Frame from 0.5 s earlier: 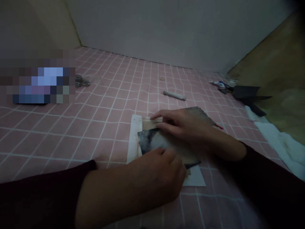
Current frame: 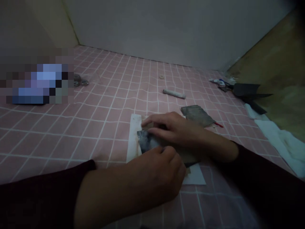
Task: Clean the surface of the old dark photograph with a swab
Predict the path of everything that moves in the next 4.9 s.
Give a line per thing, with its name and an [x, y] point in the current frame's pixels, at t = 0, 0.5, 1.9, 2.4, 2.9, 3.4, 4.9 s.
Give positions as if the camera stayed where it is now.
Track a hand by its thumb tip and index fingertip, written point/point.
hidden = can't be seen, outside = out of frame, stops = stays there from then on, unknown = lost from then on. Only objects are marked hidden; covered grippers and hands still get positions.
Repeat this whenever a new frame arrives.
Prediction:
dark worn photograph-like sheet: [163, 144] [169, 146] [168, 145] [168, 143] [168, 143] [169, 144] [172, 150]
small dark ring: hidden hidden hidden [170, 118] [178, 112] [181, 105] [185, 126]
left hand: [171, 172]/[169, 172] [176, 174]/[171, 175] [173, 174]/[172, 175] [173, 174]/[171, 175] [173, 173]/[172, 174] [169, 169]/[170, 170] [176, 183]/[172, 151]
right hand: [155, 129]/[145, 126] [158, 124]/[149, 120] [159, 122]/[151, 120] [167, 113]/[158, 109] [174, 106]/[164, 102] [181, 103]/[172, 100] [192, 125]/[180, 119]

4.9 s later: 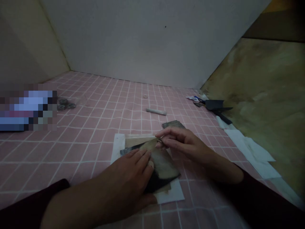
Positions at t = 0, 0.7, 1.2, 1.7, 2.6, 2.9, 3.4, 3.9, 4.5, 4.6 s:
dark worn photograph-like sheet: [153, 165] [153, 164] [153, 163] [153, 162] [149, 151] [149, 151] [150, 157] [152, 160] [153, 163] [153, 164]
small dark ring: [160, 142] [168, 148] [165, 159] hidden hidden hidden hidden hidden hidden hidden
left hand: [157, 200]/[154, 166] [153, 181]/[149, 174] [155, 198]/[150, 172] [154, 194]/[151, 177] [140, 157]/[136, 167] [139, 154]/[134, 166] [143, 175]/[142, 180] [148, 177]/[151, 176] [145, 174]/[146, 174] [145, 174]/[148, 171]
right hand: [165, 141]/[156, 136] [169, 153]/[163, 151] [166, 156]/[167, 158] [165, 140]/[161, 139] [169, 146]/[168, 148] [172, 147]/[173, 151] [168, 144]/[160, 142] [169, 143]/[157, 141] [170, 171]/[164, 166] [168, 179]/[165, 177]

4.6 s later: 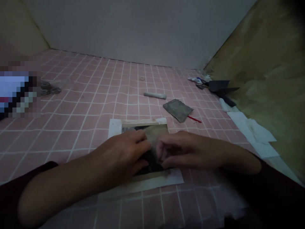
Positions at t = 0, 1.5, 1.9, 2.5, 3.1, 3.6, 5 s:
right hand: [168, 163]/[165, 161] [168, 161]/[167, 162] [170, 162]/[170, 165] [169, 165]/[168, 165] [169, 163]/[169, 162] [171, 163]/[172, 164] [167, 160]/[167, 163]

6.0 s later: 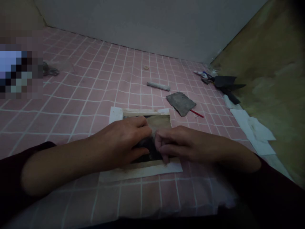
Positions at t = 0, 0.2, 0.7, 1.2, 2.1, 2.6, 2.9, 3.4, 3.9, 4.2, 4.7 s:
right hand: [167, 148]/[170, 154] [174, 148]/[178, 152] [179, 139]/[178, 140] [165, 151]/[167, 152] [167, 150]/[165, 149] [170, 151]/[167, 151] [169, 149]/[168, 149] [172, 150]/[173, 154] [169, 148]/[168, 152] [171, 148]/[172, 153] [170, 150]/[168, 154]

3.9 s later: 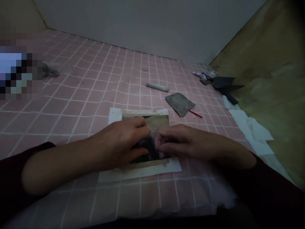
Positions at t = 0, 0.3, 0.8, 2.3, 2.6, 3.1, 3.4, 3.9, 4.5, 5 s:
right hand: [168, 148]/[166, 152] [170, 149]/[170, 153] [169, 150]/[167, 154] [171, 153]/[173, 156] [172, 150]/[173, 154] [166, 146]/[171, 149] [170, 148]/[173, 149] [166, 146]/[167, 148] [167, 143]/[170, 145] [165, 146]/[164, 148]

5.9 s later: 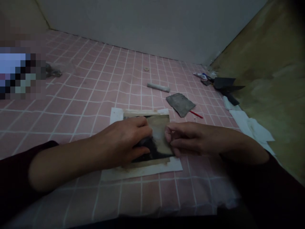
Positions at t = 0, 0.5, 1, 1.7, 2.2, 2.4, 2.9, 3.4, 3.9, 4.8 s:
small dark ring: hidden hidden hidden [169, 131] [177, 133] [174, 133] [171, 145] [178, 131] [174, 144] hidden
right hand: [170, 148]/[170, 148] [165, 146]/[165, 147] [173, 131]/[170, 134] [173, 135]/[159, 127] [177, 127]/[176, 128] [176, 131]/[172, 131] [175, 149]/[165, 146] [182, 135]/[175, 127] [176, 145]/[166, 140] [168, 152]/[168, 150]

